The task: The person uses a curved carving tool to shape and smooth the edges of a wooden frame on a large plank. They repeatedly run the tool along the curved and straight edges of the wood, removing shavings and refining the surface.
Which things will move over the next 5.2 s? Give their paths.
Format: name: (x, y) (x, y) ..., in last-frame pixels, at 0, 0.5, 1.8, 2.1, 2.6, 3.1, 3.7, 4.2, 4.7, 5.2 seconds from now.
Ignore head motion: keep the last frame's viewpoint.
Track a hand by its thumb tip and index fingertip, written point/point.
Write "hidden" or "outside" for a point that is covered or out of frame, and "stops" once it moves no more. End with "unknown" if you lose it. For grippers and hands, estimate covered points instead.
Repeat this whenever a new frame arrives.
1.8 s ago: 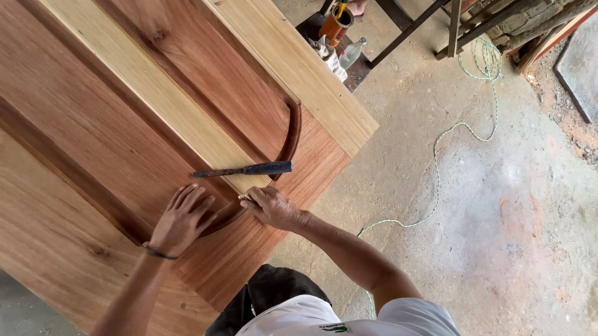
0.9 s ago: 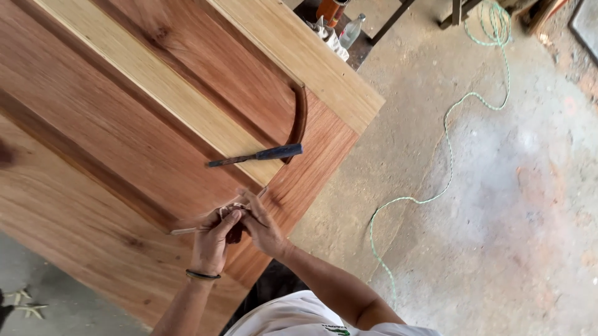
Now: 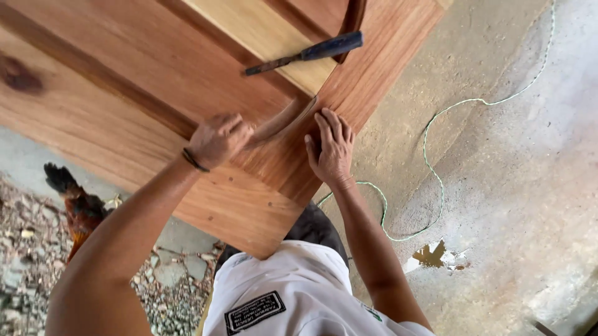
small folded piece of sandpaper: hidden hidden hidden (283, 120) hidden hidden (287, 118) (291, 112) (301, 100) (302, 101)
left hand: (249, 129)/(243, 130) (289, 108)/(289, 108) (283, 115)/(282, 117) (277, 124)/(279, 120) (295, 114)/(286, 117) (294, 113)/(286, 117) (284, 118)/(280, 125) (290, 112)/(285, 114) (299, 100)/(295, 101) (301, 103)/(298, 101)

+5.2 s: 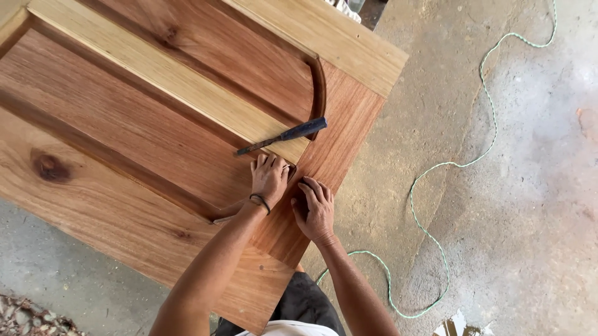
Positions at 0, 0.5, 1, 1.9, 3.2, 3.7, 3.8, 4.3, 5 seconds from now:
small folded piece of sandpaper: (287, 168) (286, 178) (291, 168) (291, 169) (283, 155) (289, 158) (281, 154) (290, 158) (288, 161)
left hand: (286, 170)/(283, 168) (285, 176)/(284, 177) (290, 169)/(289, 170) (293, 170)/(291, 171) (283, 157)/(282, 163) (287, 159)/(287, 164) (279, 155)/(281, 160) (290, 160)/(292, 164) (288, 161)/(284, 165)
right hand: (292, 200)/(298, 184) (299, 202)/(300, 185) (321, 179)/(317, 174) (325, 180)/(321, 172) stops

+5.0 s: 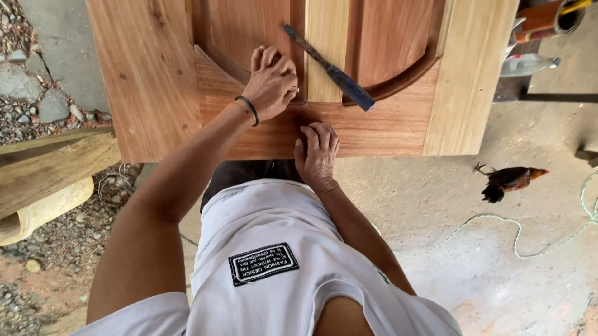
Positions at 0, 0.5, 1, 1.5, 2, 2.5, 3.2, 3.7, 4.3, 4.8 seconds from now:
small folded piece of sandpaper: (294, 90) (301, 78) (293, 81) (265, 91) (265, 86) (260, 82) (210, 55) (248, 89) (247, 81) (238, 74)
left hand: (294, 89)/(288, 87) (305, 74)/(294, 80) (303, 86)/(294, 84) (259, 95)/(252, 94) (183, 68)/(138, 39) (149, 63)/(94, 48) (143, 65)/(92, 52) (139, 63)/(92, 50) stops
right hand: (299, 140)/(303, 128) (302, 144)/(306, 130) (293, 133)/(309, 107) (282, 101)/(270, 87) (279, 92)/(270, 83) (274, 91)/(262, 78) (226, 67)/(215, 55) (247, 99)/(252, 92) (249, 83)/(256, 83) (237, 79)/(243, 77)

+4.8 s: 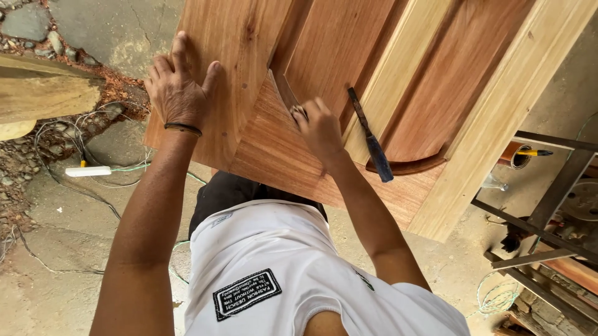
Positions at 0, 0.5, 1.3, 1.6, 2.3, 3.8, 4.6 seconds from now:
small folded piece of sandpaper: (297, 111) (300, 115) (293, 107) (292, 104) (296, 111) (287, 101) (291, 96)
right hand: (294, 114)/(301, 115) (299, 115)/(307, 118) (295, 117)/(298, 118) (295, 114)/(298, 113) (300, 119)/(301, 114) (298, 108)/(286, 98) (298, 108)/(289, 100)

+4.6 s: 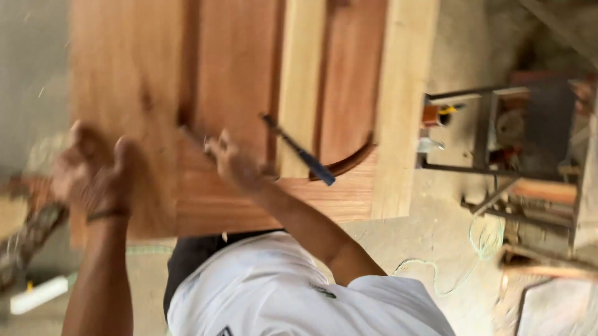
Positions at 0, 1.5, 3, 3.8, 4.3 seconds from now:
small folded piece of sandpaper: (209, 146) (232, 160) (200, 146) (302, 158) (310, 174)
left hand: (125, 144)/(75, 126) (120, 144)/(70, 130) (114, 142)/(69, 130) (270, 186)/(239, 158) (240, 173)/(232, 145)
right hand: (221, 154)/(209, 150) (236, 161)/(227, 156) (207, 147)/(202, 153) (300, 162)/(301, 156) (309, 174)/(314, 171)

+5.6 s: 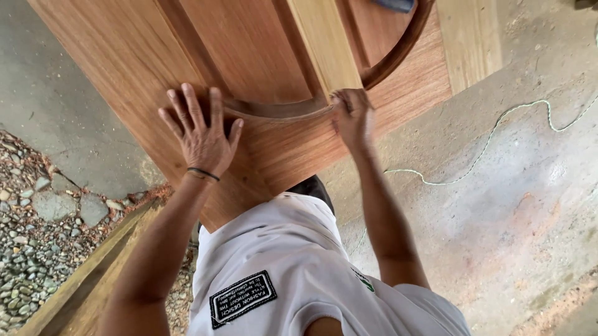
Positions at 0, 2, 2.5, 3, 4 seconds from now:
small folded piece of sandpaper: (334, 103) (302, 64) (306, 74) (304, 79) (289, 36)
left hand: (240, 122)/(215, 88) (217, 71)/(188, 44) (213, 68)/(186, 43) (210, 67)/(183, 44) (211, 65)/(183, 40)
right hand: (332, 99)/(333, 98) (330, 95)/(304, 71) (312, 86)/(308, 87) (308, 100)/(305, 84) (284, 42)/(288, 26)

